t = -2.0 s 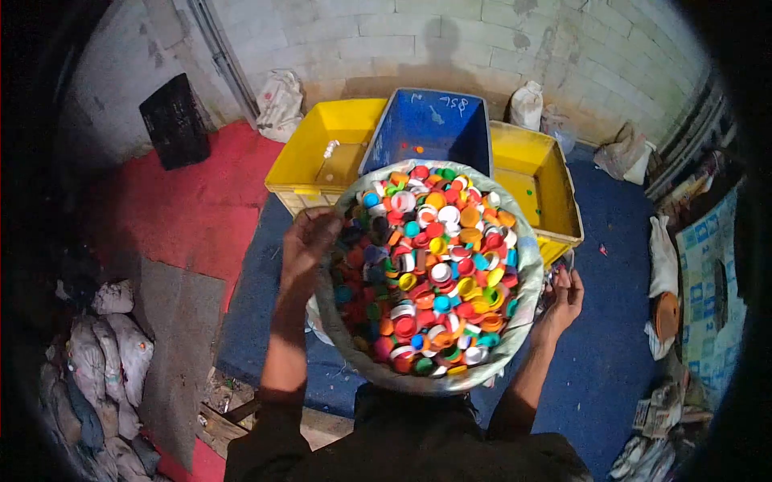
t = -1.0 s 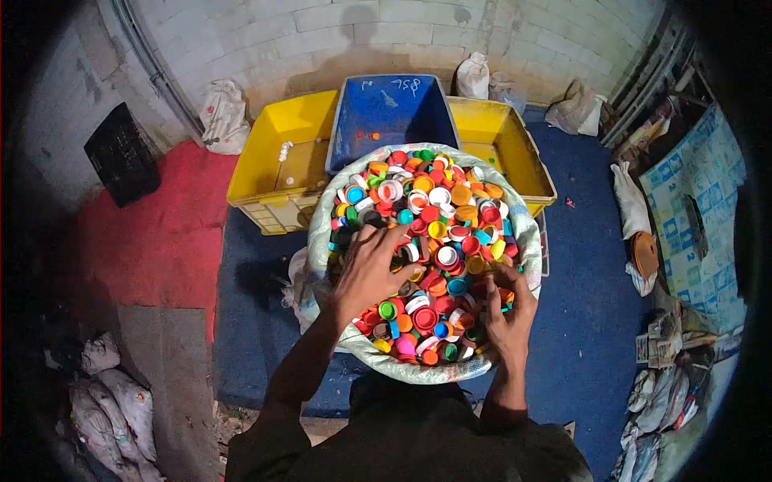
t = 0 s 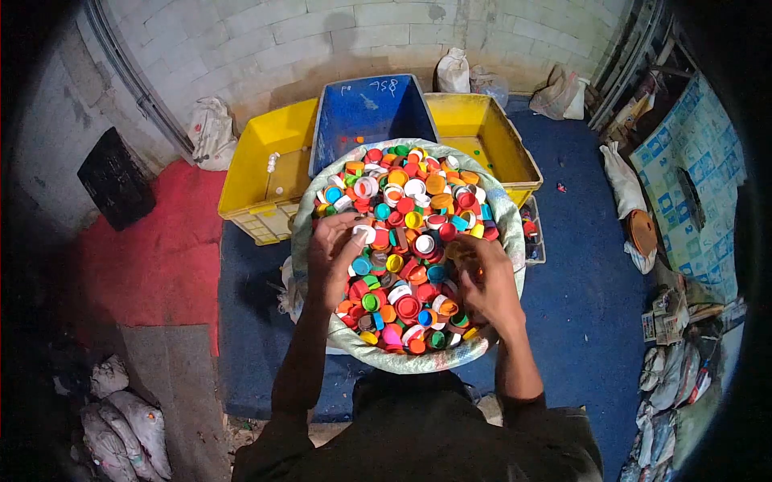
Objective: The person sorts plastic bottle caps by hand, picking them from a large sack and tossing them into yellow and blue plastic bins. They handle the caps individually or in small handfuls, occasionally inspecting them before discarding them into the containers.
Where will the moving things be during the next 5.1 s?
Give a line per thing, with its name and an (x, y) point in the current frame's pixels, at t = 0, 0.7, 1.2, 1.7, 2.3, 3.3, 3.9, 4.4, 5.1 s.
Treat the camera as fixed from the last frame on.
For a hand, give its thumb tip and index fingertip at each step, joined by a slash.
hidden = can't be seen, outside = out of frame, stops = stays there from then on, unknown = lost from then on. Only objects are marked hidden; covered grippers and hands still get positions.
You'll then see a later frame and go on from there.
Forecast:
handful of white bottle caps: (362, 235) (348, 281) (383, 274) (412, 274) hidden (408, 283) (415, 285) (296, 292) (240, 195)
handful of white bottle caps: (425, 245) (446, 247) (463, 248) (473, 260) (529, 312) hidden (494, 263) (374, 314) (256, 191)
left hand: (362, 236)/(354, 217) (354, 259)/(352, 248) (418, 273)/(408, 254) (448, 277)/(441, 247) (480, 317)/(491, 302) (405, 269)/(418, 252) (405, 264)/(423, 254) (272, 273)/(294, 259) (216, 187)/(233, 179)
right hand: (465, 266)/(464, 240) (429, 254)/(421, 221) (468, 245)/(472, 226) (482, 257)/(489, 244) (552, 291)/(543, 281) (488, 296)/(484, 275) (506, 269)/(512, 239) (375, 319)/(362, 288) (253, 192)/(252, 190)

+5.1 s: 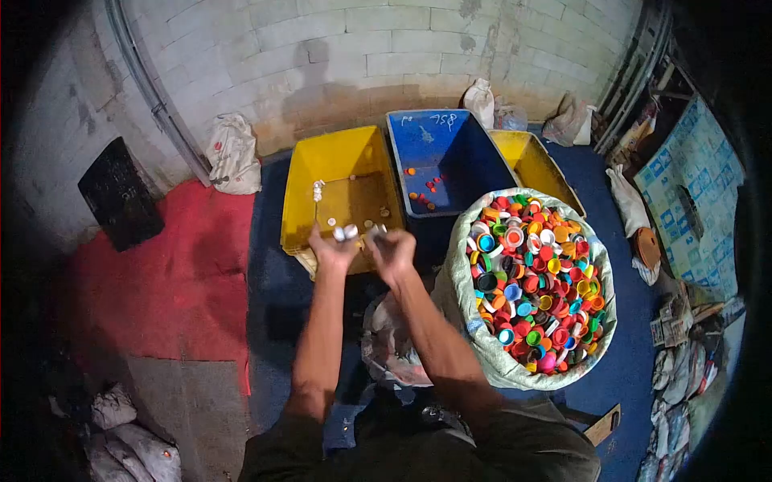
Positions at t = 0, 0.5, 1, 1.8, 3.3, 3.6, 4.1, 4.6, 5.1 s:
handful of red bottle caps: hidden hidden hidden (549, 279) (539, 286) (538, 297) (549, 304) (554, 295) (559, 286)
handful of red and brown bottle caps: hidden hidden hidden hidden hidden hidden (594, 279) (614, 334) hidden
left hand: (314, 221)/(333, 213) (378, 257)/(380, 250) (538, 288)/(541, 263) (544, 274)/(548, 267) (537, 276)/(542, 269) (535, 282)/(543, 281) (570, 303)/(563, 284) (562, 316)/(571, 285) (561, 290)/(559, 276)
right hand: (388, 234)/(384, 231) (414, 302)/(416, 281) (547, 382)/(553, 354) (590, 334)/(592, 315) (575, 330)/(587, 312) (580, 304)/(588, 290) (592, 292)/(598, 275) (627, 330)/(619, 315) (615, 313)/(615, 316)

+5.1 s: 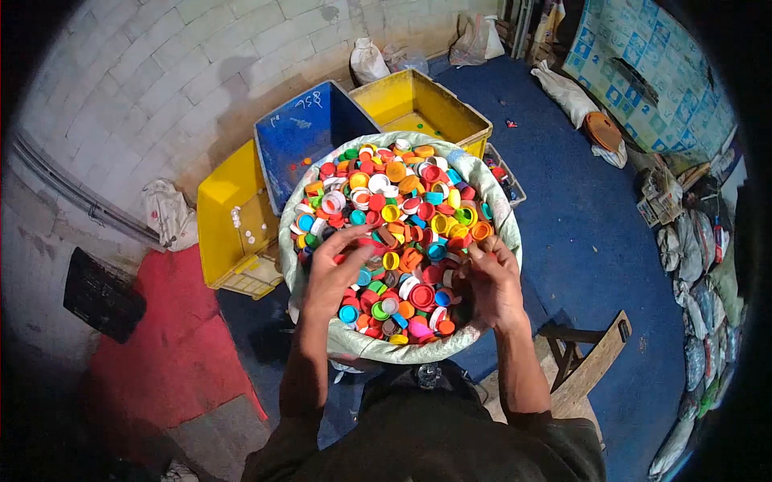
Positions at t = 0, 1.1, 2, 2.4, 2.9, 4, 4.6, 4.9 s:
handful of red bottle caps: (365, 246) (342, 272) (266, 277) (222, 263) hidden hidden hidden hidden
handful of red and brown bottle caps: hidden hidden (309, 256) (237, 256) hidden hidden hidden hidden
left hand: (364, 251)/(367, 232) (327, 266)/(345, 244) (257, 293)/(261, 258) (215, 262)/(221, 249) (188, 209)/(202, 198) (311, 383)/(294, 373) (375, 307)/(353, 292) (372, 264)/(363, 231)
right hand: (475, 250)/(485, 252) (392, 242)/(373, 214) (324, 282)/(302, 236) (240, 279)/(237, 243) (260, 222)/(261, 217) (372, 361)/(349, 311) (460, 287)/(456, 260) (474, 286)/(473, 263)

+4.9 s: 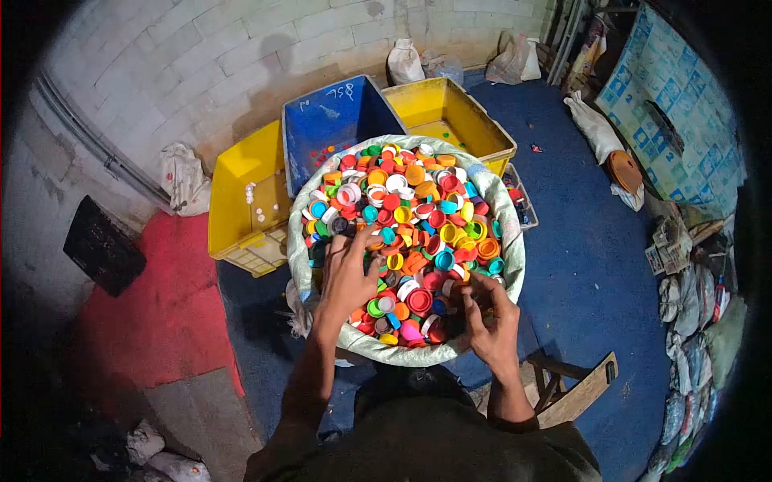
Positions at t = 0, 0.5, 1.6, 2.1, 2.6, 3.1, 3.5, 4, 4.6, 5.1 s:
handful of orange bottle caps: hidden hidden hidden hidden (414, 252) (420, 250) (416, 284) (381, 298) (304, 172) hidden
handful of red-orange bottle caps: hidden hidden hidden hidden (506, 306) (484, 312) (457, 292) (446, 277) (355, 165) hidden
left hand: (376, 260)/(373, 227) (384, 254)/(388, 232) (386, 252)/(381, 247) (395, 244)/(387, 238) (421, 263)/(412, 235) (423, 259)/(423, 250) (431, 281)/(428, 269) (378, 266)/(379, 256) (278, 154)/(291, 150) (225, 144)/(256, 146)
right hand: (472, 299)/(475, 277) (463, 305)/(468, 279) (416, 277)/(432, 251) (421, 279)/(433, 244) (520, 310)/(505, 278) (459, 315)/(465, 289) (430, 287)/(447, 257) (443, 270)/(435, 256) (360, 170)/(347, 156) (459, 112)/(454, 104)

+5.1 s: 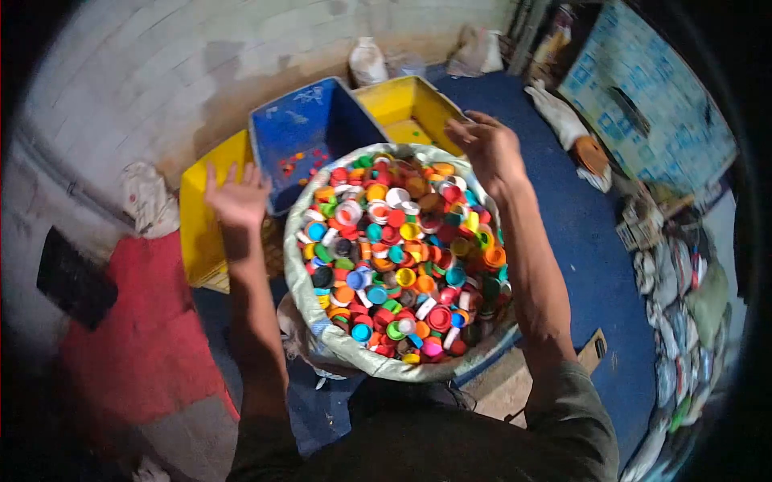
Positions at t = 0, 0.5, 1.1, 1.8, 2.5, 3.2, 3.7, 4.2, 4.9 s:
handful of green and teal bottle caps: hidden hidden (492, 330) (495, 302) (437, 364) (471, 323) (494, 290) (547, 211) (503, 168)
handful of green bottle caps: hidden (497, 288) (508, 282) (558, 281) (547, 284) (534, 288) (554, 273) (565, 199) hidden
left hand: (205, 167)/(236, 164) (400, 313)/(390, 305) (497, 320)/(485, 309) (496, 309)/(482, 299) (418, 355)/(420, 345) (477, 281)/(442, 274) (509, 269)/(490, 256) (532, 203)/(541, 199) (507, 160)/(502, 152)
right hand: (471, 125)/(461, 115) (517, 295)/(522, 269) (515, 293)/(512, 263) (568, 273)/(558, 271) (480, 343)/(477, 317) (550, 289)/(536, 271) (568, 272)/(554, 257) (574, 197)/(561, 186) (526, 162)/(515, 156)

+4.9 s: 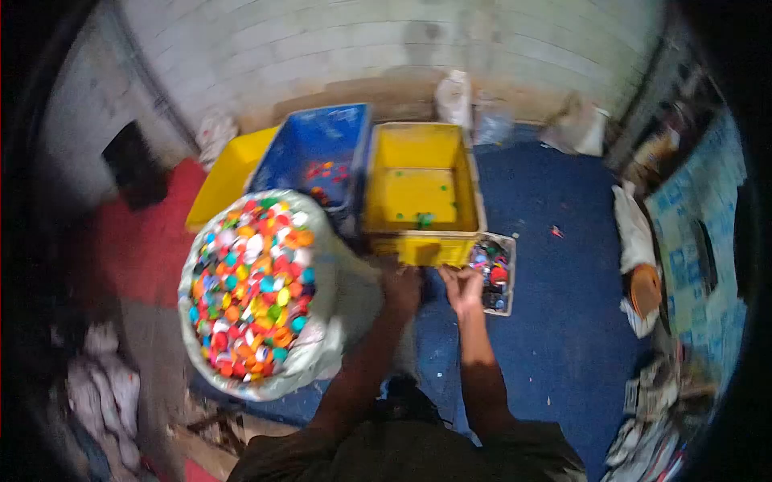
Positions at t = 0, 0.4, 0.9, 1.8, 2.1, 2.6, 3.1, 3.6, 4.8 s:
handful of green and teal bottle caps: (382, 266) (377, 229) hidden hidden hidden hidden hidden hidden hidden
handful of yellow bottle caps: hidden hidden hidden hidden hidden (236, 272) (195, 280) hidden (192, 314)
handful of yellow and orange bottle caps: hidden hidden hidden (241, 310) (244, 329) (254, 352) (246, 357) (237, 346) hidden
left hand: (405, 259)/(411, 247) (368, 356)/(374, 341) (214, 369)/(217, 359) (199, 321)/(199, 311) (225, 285)/(216, 268) (241, 278)/(229, 259) (185, 267)/(197, 268) (208, 303)/(202, 286) (182, 296)/(193, 297)
right hand: (461, 272)/(457, 258) (395, 310)/(402, 293) (257, 328)/(259, 304) (245, 319)/(243, 289) (245, 334)/(251, 312) (262, 347)/(261, 333) (247, 341)/(249, 331) (239, 331)/(238, 319) (249, 332)/(249, 315)

